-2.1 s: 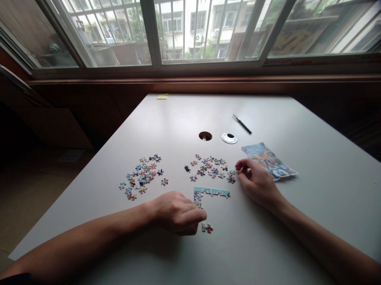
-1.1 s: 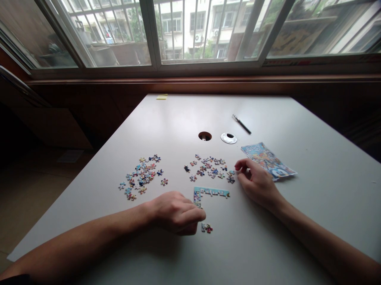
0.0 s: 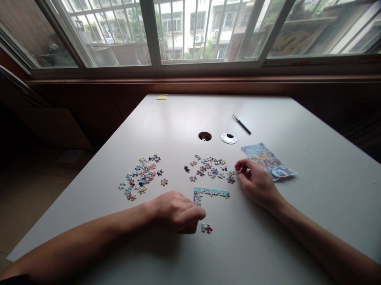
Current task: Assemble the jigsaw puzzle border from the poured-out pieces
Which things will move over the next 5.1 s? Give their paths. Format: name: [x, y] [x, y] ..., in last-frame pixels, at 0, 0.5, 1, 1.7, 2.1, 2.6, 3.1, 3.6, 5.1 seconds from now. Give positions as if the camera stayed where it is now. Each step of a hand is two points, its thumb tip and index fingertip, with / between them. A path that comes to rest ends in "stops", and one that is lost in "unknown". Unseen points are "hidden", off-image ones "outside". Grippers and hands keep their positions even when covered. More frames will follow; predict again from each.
dark puzzle piece: [186, 169] [186, 169] [186, 169] [186, 169] [186, 169] [186, 169] [188, 175] [189, 180] [199, 217]
left hand: [191, 214]/[196, 220] [192, 216]/[197, 221] [190, 214]/[195, 220] [191, 214]/[193, 221] [191, 215]/[194, 222] [185, 175]/[187, 169] [186, 176]/[188, 172] [188, 181]/[191, 177] [192, 217]/[199, 208]

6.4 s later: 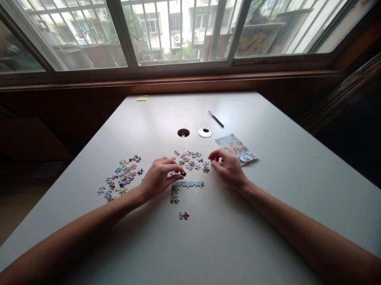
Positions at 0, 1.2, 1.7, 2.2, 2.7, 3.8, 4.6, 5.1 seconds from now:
multicolored edge puzzle piece: [199, 155] [199, 155] [199, 154] [210, 157] [216, 159] [211, 164] [182, 198] [180, 205]
left hand: [183, 177]/[185, 175] [163, 177]/[164, 179] [162, 177]/[165, 179] [163, 178]/[166, 179] [163, 178]/[166, 179] [169, 183]/[172, 184] [177, 208]/[184, 204] [171, 215]/[181, 210]
right hand: [214, 161]/[210, 160] [216, 162]/[211, 158] [211, 161]/[200, 153] [213, 155]/[207, 157] [217, 158]/[213, 158] [211, 165]/[211, 164] [184, 202]/[183, 199] [179, 211]/[181, 205]

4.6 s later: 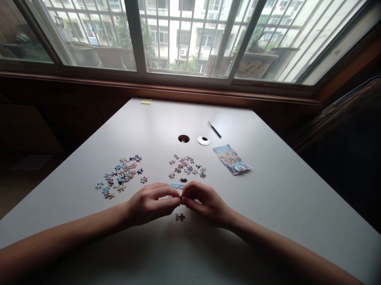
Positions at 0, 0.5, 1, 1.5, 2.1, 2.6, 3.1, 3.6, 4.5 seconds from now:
multicolored edge puzzle piece: [181, 198] [180, 203] [180, 202] [175, 205] [174, 204] stops
left hand: [176, 206]/[183, 203] [170, 213]/[181, 208] [171, 212]/[182, 208] [169, 208]/[172, 208] [166, 206]/[172, 207] [165, 205]/[172, 204] [166, 207]/[175, 205] [164, 202]/[172, 202] [169, 216]/[170, 215]
right hand: [183, 201]/[183, 199] [178, 209]/[180, 205] [180, 209]/[184, 215] [189, 202]/[179, 194] [189, 210]/[174, 198] [188, 209]/[175, 198] [200, 179]/[198, 179] [183, 219]/[184, 212] [179, 214]/[177, 208]

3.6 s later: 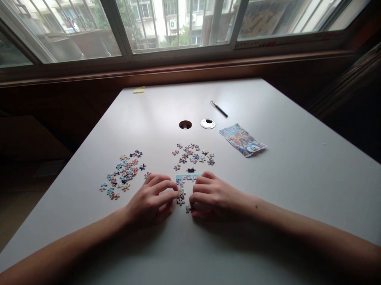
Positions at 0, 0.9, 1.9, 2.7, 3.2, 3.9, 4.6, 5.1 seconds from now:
joined pair of green and red puzzle pieces: [190, 209] [185, 207] [183, 205] [183, 204] stops
left hand: [171, 198]/[179, 197] [178, 212]/[179, 211] [176, 207]/[178, 208] [175, 205]/[180, 206] [176, 200]/[182, 186] [177, 203]/[183, 186] [176, 199]/[183, 183] [175, 198]/[184, 183]
right hand: [194, 214]/[195, 206] [190, 209]/[187, 203] [194, 208]/[183, 205] [194, 208]/[183, 205] [204, 179]/[196, 179] [218, 153]/[213, 153] stops

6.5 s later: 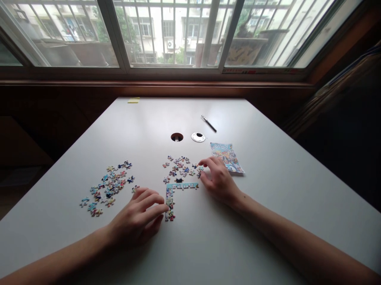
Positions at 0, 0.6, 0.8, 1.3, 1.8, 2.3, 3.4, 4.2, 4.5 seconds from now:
left hand: [159, 212]/[169, 211] [159, 213]/[168, 212] [159, 213]/[168, 212] [160, 213]/[168, 212] [160, 213]/[168, 212] [159, 213]/[168, 212] [154, 219]/[155, 222] [150, 216]/[155, 220] [151, 215]/[156, 217]

